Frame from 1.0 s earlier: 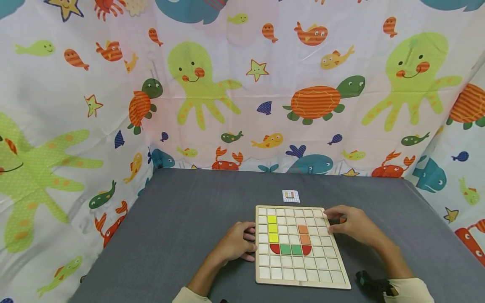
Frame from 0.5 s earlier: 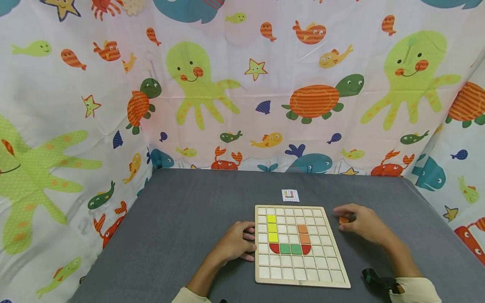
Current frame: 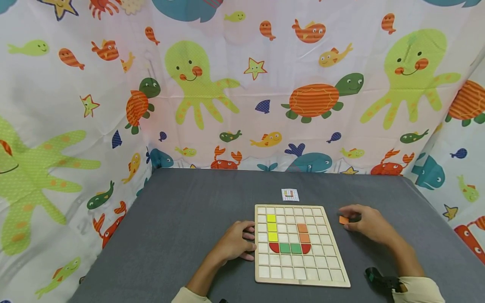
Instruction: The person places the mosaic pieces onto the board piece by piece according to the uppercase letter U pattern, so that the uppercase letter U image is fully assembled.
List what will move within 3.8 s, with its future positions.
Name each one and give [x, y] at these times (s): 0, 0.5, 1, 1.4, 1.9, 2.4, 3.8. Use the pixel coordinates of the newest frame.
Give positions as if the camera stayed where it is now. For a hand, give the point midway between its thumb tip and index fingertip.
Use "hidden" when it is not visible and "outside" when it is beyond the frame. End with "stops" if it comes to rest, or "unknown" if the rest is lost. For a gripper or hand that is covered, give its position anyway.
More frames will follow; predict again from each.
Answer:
orange square mosaic tile: [343, 220] [345, 221] [343, 220] [338, 217] [327, 218] [316, 218] [300, 219]
right hand: [341, 218] [345, 220] [343, 219] [338, 218] [327, 218] [316, 217] [302, 217]

